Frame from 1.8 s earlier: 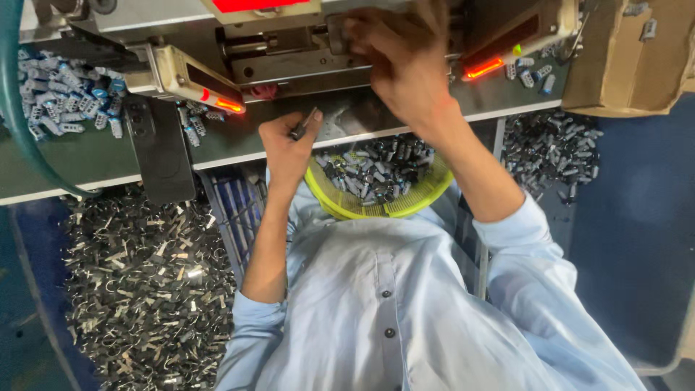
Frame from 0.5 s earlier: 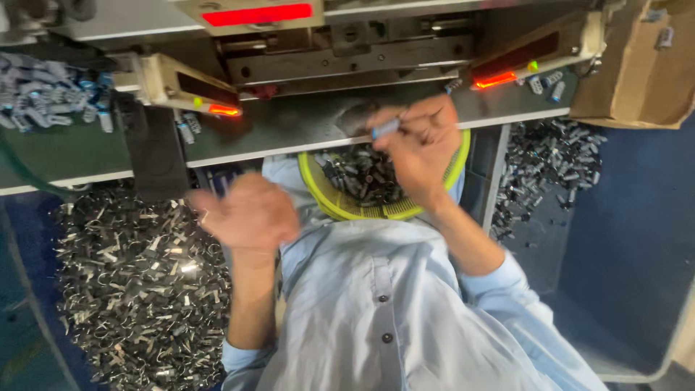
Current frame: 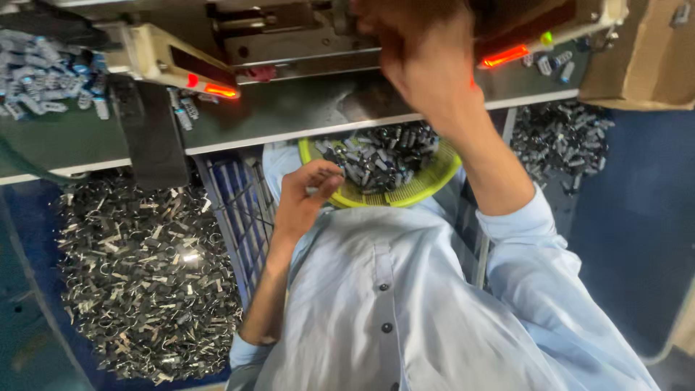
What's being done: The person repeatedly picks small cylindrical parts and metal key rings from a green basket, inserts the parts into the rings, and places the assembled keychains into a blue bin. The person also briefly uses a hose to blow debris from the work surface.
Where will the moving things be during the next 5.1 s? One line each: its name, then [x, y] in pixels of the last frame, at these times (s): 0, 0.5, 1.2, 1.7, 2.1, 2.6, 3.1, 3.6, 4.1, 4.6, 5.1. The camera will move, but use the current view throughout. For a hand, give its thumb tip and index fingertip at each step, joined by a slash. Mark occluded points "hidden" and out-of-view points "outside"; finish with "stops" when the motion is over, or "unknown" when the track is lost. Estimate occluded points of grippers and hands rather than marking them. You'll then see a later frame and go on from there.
small grey part with blue cap: hidden hidden [391, 165] [403, 153] [395, 91] hidden hidden hidden hidden hidden hidden
black clip with metal ring: hidden hidden [370, 172] [352, 181] [296, 114] [288, 126] [316, 159] hidden hidden hidden hidden
small grey part with blue cap: hidden hidden hidden hidden hidden hidden [355, 154] [368, 149] [375, 70] hidden hidden
left hand: [336, 180]/[340, 173] [367, 145]/[373, 134] [371, 179]/[377, 152] [351, 175]/[345, 167] [328, 98]/[306, 125] [314, 111]/[309, 121] [341, 157]/[335, 150] [362, 172]/[365, 171] [315, 204]/[325, 188] [350, 155]/[360, 140] [366, 177]/[368, 162]
right hand: [391, 41]/[375, 36] [418, 160]/[420, 155] [396, 163]/[399, 161] [401, 162]/[410, 153] [397, 92]/[418, 83] [383, 85]/[367, 88] [365, 153]/[364, 145] [372, 154]/[386, 143] [374, 77]/[394, 58] unknown

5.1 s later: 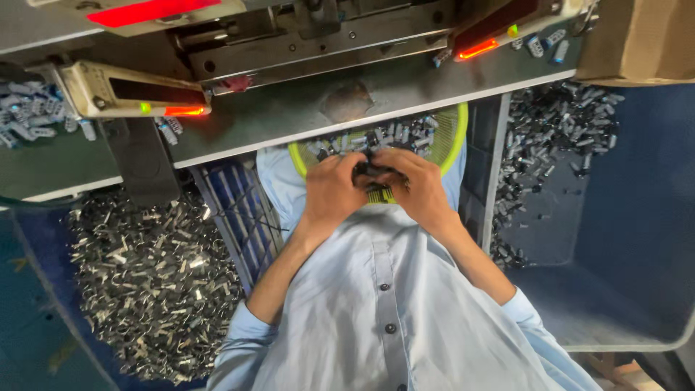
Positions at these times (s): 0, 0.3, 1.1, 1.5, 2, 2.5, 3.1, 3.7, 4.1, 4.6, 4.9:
small grey part with blue cap: hidden hidden [393, 136] [324, 7] hidden hidden hidden hidden hidden hidden hidden
black clip with metal ring: [364, 171] [352, 175] [339, 164] [330, 166] [323, 178] [339, 170] hidden hidden hidden hidden hidden
small grey part with blue cap: hidden hidden hidden hidden hidden [370, 160] [367, 103] hidden hidden hidden hidden
left hand: [360, 175]/[361, 160] [360, 174]/[357, 166] [343, 177]/[340, 158] [332, 174]/[334, 162] [309, 167]/[324, 177] [355, 173]/[347, 163] [319, 210]/[324, 199] [362, 150]/[358, 141] [366, 154]/[362, 152] [360, 173]/[355, 155] [373, 168]/[370, 162]
right hand: [385, 171]/[376, 157] [383, 168]/[378, 162] [391, 140]/[407, 120] [360, 12]/[359, 6] [354, 102]/[343, 88] [378, 162]/[384, 147] [369, 109]/[384, 90] [323, 22]/[310, 4] [374, 138]/[374, 130] [377, 175]/[381, 158] [394, 156]/[392, 145]

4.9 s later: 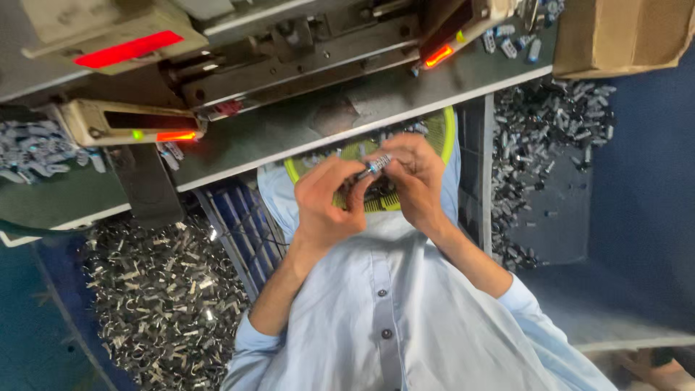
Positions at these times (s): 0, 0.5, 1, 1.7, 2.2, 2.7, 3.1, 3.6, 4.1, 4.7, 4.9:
black clip with metal ring: [352, 180] [290, 223] [281, 127] [310, 174] [300, 208] hidden hidden hidden hidden hidden hidden
small grey part with blue cap: hidden hidden hidden hidden [346, 173] [365, 109] hidden hidden hidden hidden hidden
black clip with metal ring: hidden hidden hidden hidden hidden hidden hidden hidden [362, 166] [335, 168] [332, 173]
left hand: [364, 178]/[361, 172] [315, 190]/[304, 187] [298, 124]/[293, 137] [324, 170]/[328, 166] [321, 185]/[317, 179] [309, 271]/[329, 215] [339, 198]/[335, 182] [356, 142]/[356, 144] [369, 173]/[362, 161] [354, 167]/[344, 161] [352, 165]/[342, 164]
right hand: [385, 165]/[383, 155] [383, 163]/[393, 147] [319, 22]/[306, 19] [346, 184]/[336, 173] [355, 174]/[368, 159] [359, 114]/[379, 93] [331, 21]/[308, 15] [365, 123]/[359, 121] [391, 160]/[383, 150] [381, 159]/[391, 149] [377, 160]/[389, 151]

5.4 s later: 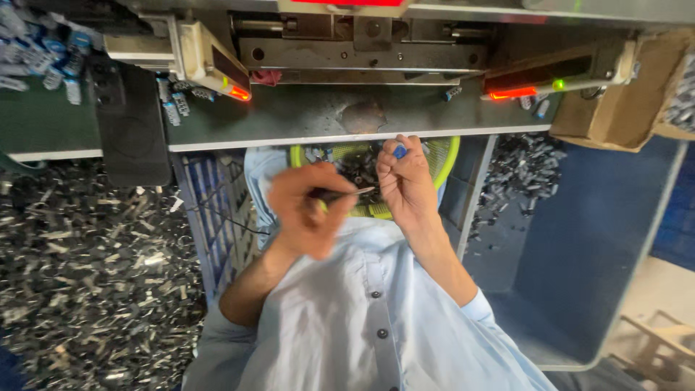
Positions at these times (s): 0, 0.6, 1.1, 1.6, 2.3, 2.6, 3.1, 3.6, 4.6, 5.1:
black clip with metal ring: [335, 194] [324, 130] [307, 129] [247, 153] [299, 173] [305, 200] hidden hidden hidden hidden
small grey part with blue cap: hidden hidden hidden hidden [333, 158] [336, 173] [385, 9] [375, 34] hidden hidden
left hand: [351, 186]/[346, 179] [340, 125]/[327, 113] [330, 128]/[316, 138] [286, 143]/[290, 150] [321, 167]/[315, 159] [323, 188]/[314, 185] [165, 261]/[182, 244] [347, 154]/[347, 150] [346, 161]/[350, 149] [346, 164]/[345, 153]
right hand: [389, 167]/[402, 142] [433, 56]/[449, 33] [386, 83]/[400, 50] [321, 163]/[329, 149] [332, 165]/[345, 147] [340, 171]/[353, 162] [406, 15]/[402, 8] [396, 42]/[387, 39] [404, 173]/[405, 170] [375, 164]/[368, 146]

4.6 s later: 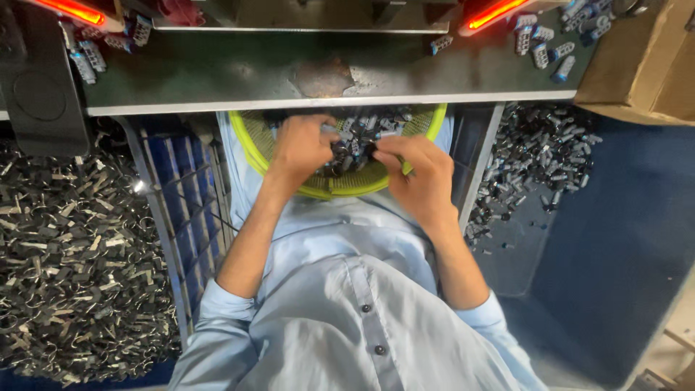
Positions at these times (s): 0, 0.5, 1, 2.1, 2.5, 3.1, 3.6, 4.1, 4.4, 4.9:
small grey cylindrical part: hidden hidden hidden hidden hidden [354, 182] [446, 162] hidden hidden hidden
left hand: [326, 139]/[332, 126] [328, 142]/[327, 130] [303, 144]/[313, 138] [288, 146]/[300, 137] [293, 146]/[299, 147] [311, 162]/[324, 151] [336, 172]/[342, 156] [312, 171]/[314, 146] [310, 162]/[308, 150] [326, 153]/[330, 146]
right hand: [383, 151]/[384, 148] [363, 144]/[354, 123] [361, 156]/[354, 142] [360, 155]/[353, 169] [306, 179]/[310, 167] [359, 175]/[343, 181] [453, 155]/[435, 150] outside outside [386, 167]/[389, 146]

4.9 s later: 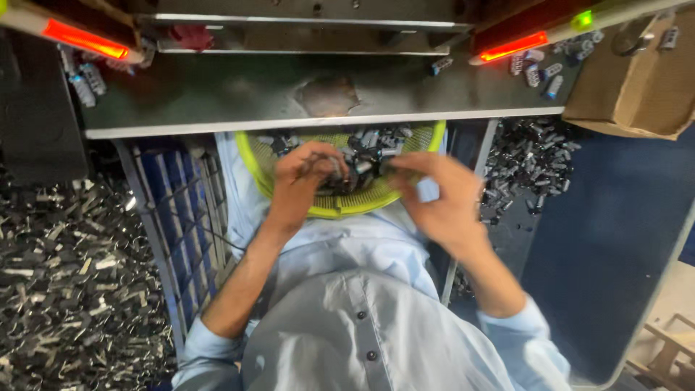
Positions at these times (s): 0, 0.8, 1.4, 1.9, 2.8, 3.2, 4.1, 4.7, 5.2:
small grey part with blue cap: hidden [349, 173] outside outside hidden hidden hidden hidden hidden
small grey part with blue cap: hidden hidden hidden hidden [329, 181] [309, 192] [362, 166] hidden hidden
left hand: [331, 166]/[336, 159] [325, 186]/[335, 172] [274, 195]/[300, 200] [279, 194]/[294, 205] [309, 206]/[312, 185] [284, 229]/[264, 231] [236, 299]/[224, 287] [307, 131]/[308, 115] [295, 147]/[301, 137]
right hand: [394, 180]/[398, 161] [352, 178]/[368, 167] outside [353, 63]/[339, 57] [333, 184]/[341, 169] [312, 193]/[335, 169] [359, 163]/[369, 160] unknown

